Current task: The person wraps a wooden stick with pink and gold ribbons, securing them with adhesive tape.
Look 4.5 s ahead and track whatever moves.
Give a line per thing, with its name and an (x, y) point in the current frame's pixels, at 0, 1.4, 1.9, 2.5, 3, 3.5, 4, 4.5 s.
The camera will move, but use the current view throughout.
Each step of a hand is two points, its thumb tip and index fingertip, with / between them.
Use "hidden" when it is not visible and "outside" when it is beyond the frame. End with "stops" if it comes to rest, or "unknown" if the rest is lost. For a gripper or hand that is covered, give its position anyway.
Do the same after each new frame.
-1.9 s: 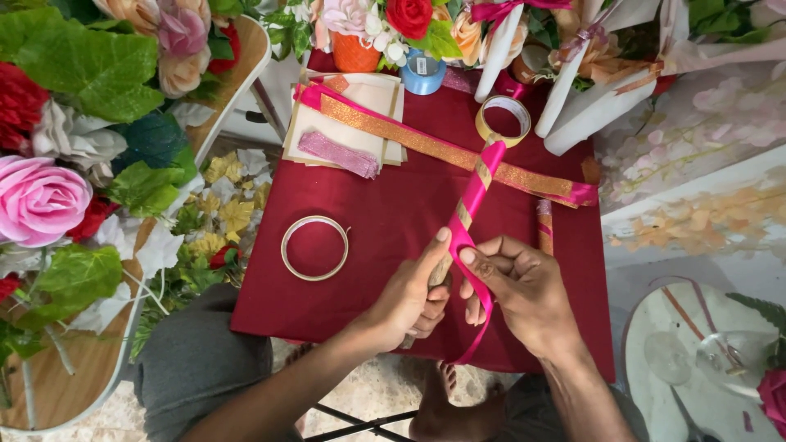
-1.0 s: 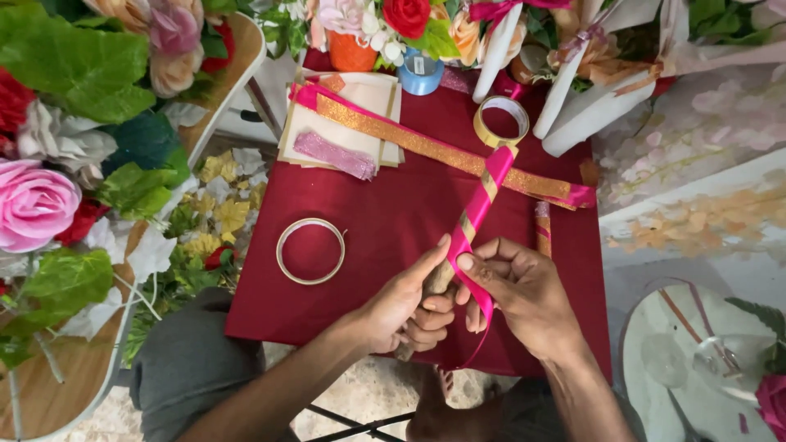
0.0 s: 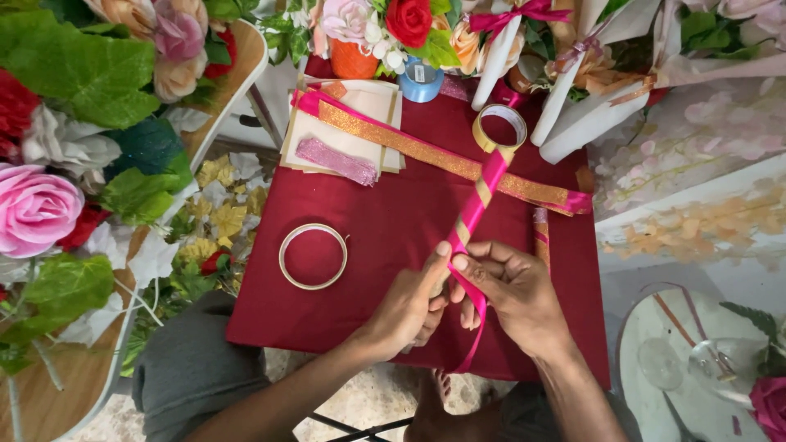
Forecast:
wooden stick: (454, 246) (469, 245) (456, 230) (462, 233) (472, 240) (470, 235) (459, 223) (469, 227)
left hand: (444, 245)/(436, 307) (452, 246)/(446, 309) (437, 238)/(436, 300) (443, 231)/(434, 299) (450, 236)/(446, 310) (451, 248)/(445, 311) (438, 229)/(430, 294) (442, 234)/(431, 302)

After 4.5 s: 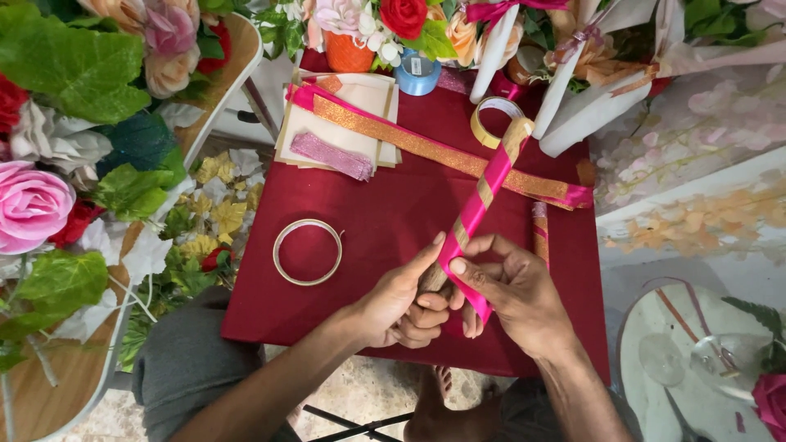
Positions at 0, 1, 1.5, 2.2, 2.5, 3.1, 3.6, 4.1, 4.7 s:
wooden stick: (465, 222) (458, 217) (462, 215) (477, 214) (468, 216) (454, 204) (456, 204) (469, 213) (467, 212)
pink satin ribbon: (453, 247) (451, 237) (452, 243) (471, 225) (466, 223) (454, 206) (456, 205) (468, 217) (465, 218)
left hand: (438, 230)/(426, 298) (437, 231)/(433, 294) (437, 225)/(428, 293) (447, 235)/(446, 305) (446, 236)/(446, 303) (429, 224)/(425, 286) (429, 221)/(424, 283) (434, 233)/(421, 298) (438, 236)/(447, 303)

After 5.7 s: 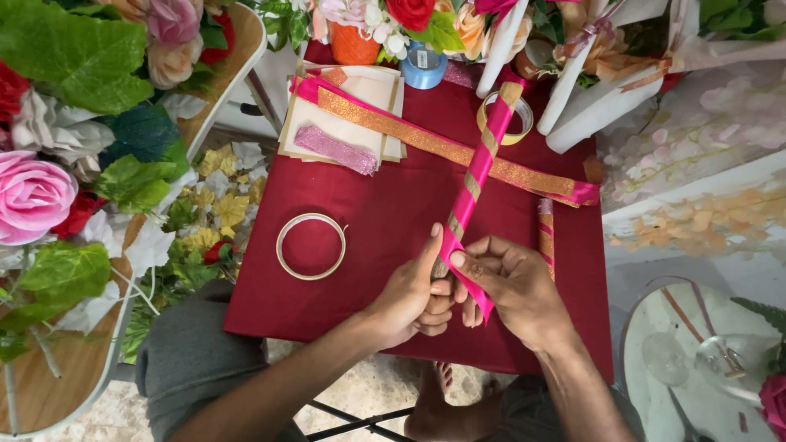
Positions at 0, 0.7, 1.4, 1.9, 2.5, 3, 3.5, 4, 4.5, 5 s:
wooden stick: (465, 200) (452, 222) (385, 184) (395, 200) (401, 210) (404, 214) (396, 225) stops
pink satin ribbon: (464, 205) (452, 231) (397, 195) (407, 210) (415, 219) (418, 223) (389, 221) stops
left hand: (438, 223)/(446, 293) (457, 269)/(448, 268) (423, 219)/(427, 201) (428, 234)/(433, 220) (436, 249)/(439, 234) (439, 248)/(445, 231) (433, 222)/(437, 234) (434, 227)/(437, 231) (437, 225)/(437, 243) (437, 233)/(430, 233)
right hand: (454, 259)/(452, 263) (451, 283)/(448, 285) (497, 224)/(489, 224) (463, 232)/(453, 246) (475, 227)/(468, 232) (473, 232)/(470, 248) (466, 233)/(467, 251) (470, 235)/(470, 248) (464, 240)/(466, 247) (473, 238)/(475, 241)

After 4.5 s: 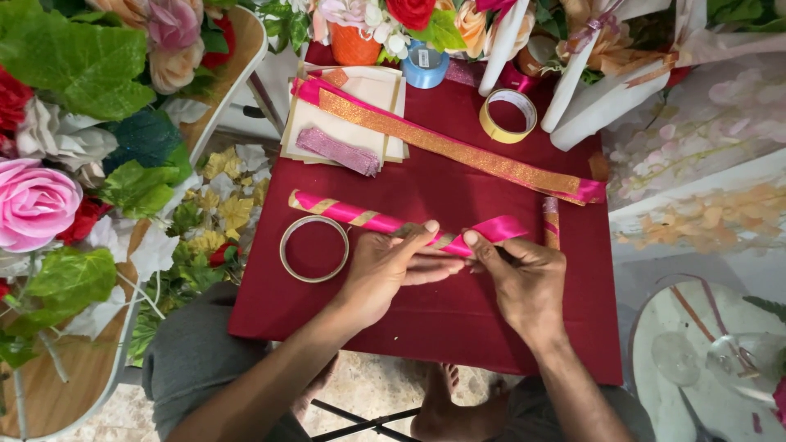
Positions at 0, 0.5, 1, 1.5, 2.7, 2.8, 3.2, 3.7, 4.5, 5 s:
wooden stick: (398, 228) (395, 227) (395, 232) (387, 229) (389, 237) (392, 236) (383, 235) stops
pink satin ribbon: (393, 226) (392, 226) (392, 232) (387, 229) (390, 237) (392, 236) (384, 235) stops
left hand: (442, 225)/(442, 243) (442, 234)/(435, 233) (443, 228)/(438, 236) (439, 230)/(429, 237) (446, 237)/(445, 241) (447, 234)/(443, 245) (447, 237)/(442, 244) stops
right hand: (469, 240)/(472, 247) (478, 238)/(480, 241) (475, 243)/(479, 242) (475, 224)/(476, 236) (479, 233)/(480, 240) (479, 229)/(479, 237) (474, 226)/(475, 236) (484, 226)/(482, 235) (485, 231)/(483, 240) (477, 234)/(476, 244)

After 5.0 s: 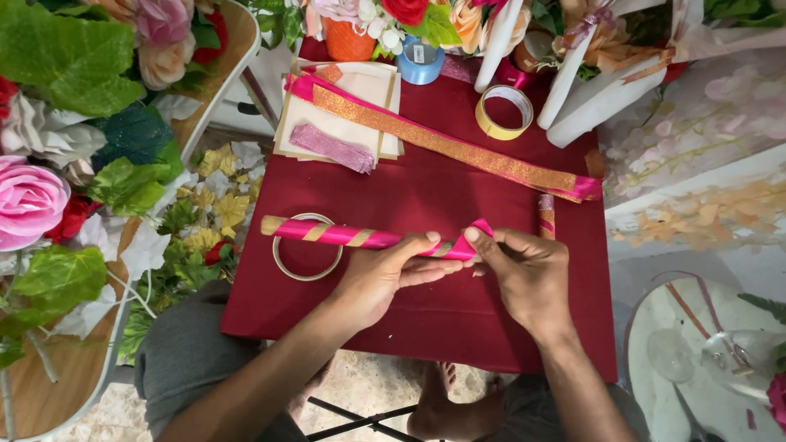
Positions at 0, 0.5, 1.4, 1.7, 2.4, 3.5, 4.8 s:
wooden stick: (372, 238) (370, 240) (371, 238) (364, 235) (364, 234) (358, 237) (348, 236)
pink satin ribbon: (378, 239) (377, 241) (377, 238) (371, 237) (372, 237) (368, 239) (355, 237)
left hand: (443, 238)/(440, 249) (443, 243)/(441, 248) (439, 231)/(445, 237) (435, 231)/(433, 238) (437, 234)/(429, 242) (443, 243)/(446, 232) (435, 248)/(434, 245)
right hand: (471, 232)/(470, 242) (468, 233)/(467, 239) (477, 234)/(475, 235) (465, 234)/(464, 233) (462, 234)/(460, 234) (466, 250)/(470, 236) (514, 256)/(515, 238)

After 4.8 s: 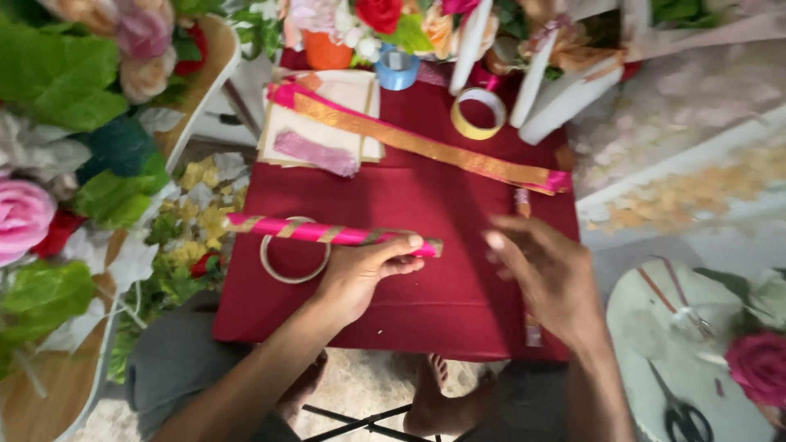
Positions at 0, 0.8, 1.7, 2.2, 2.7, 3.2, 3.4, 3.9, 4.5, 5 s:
wooden stick: (335, 235) (329, 241) (334, 243) (317, 232) (328, 232) (329, 232) (328, 233) (328, 236) (330, 233) (336, 217)
pink satin ribbon: (343, 236) (341, 243) (334, 243) (314, 232) (324, 231) (323, 231) (322, 232) (326, 236) (326, 232) (330, 213)
left hand: (420, 242)/(419, 240) (407, 255)/(404, 250) (439, 264)/(439, 257) (420, 252)/(421, 239) (428, 253)/(423, 244) (427, 254)/(420, 249) (425, 259)/(418, 246) (425, 267)/(421, 247) (429, 268)/(425, 248) (419, 246)/(418, 237)
right hand: (495, 245)/(495, 228) outside (679, 420)/(668, 422) (445, 255)/(442, 250) (443, 263)/(437, 258) (440, 264)/(437, 259) (434, 265)/(438, 259) (437, 267)/(441, 248) (441, 265)/(437, 265) (440, 264)/(444, 261)

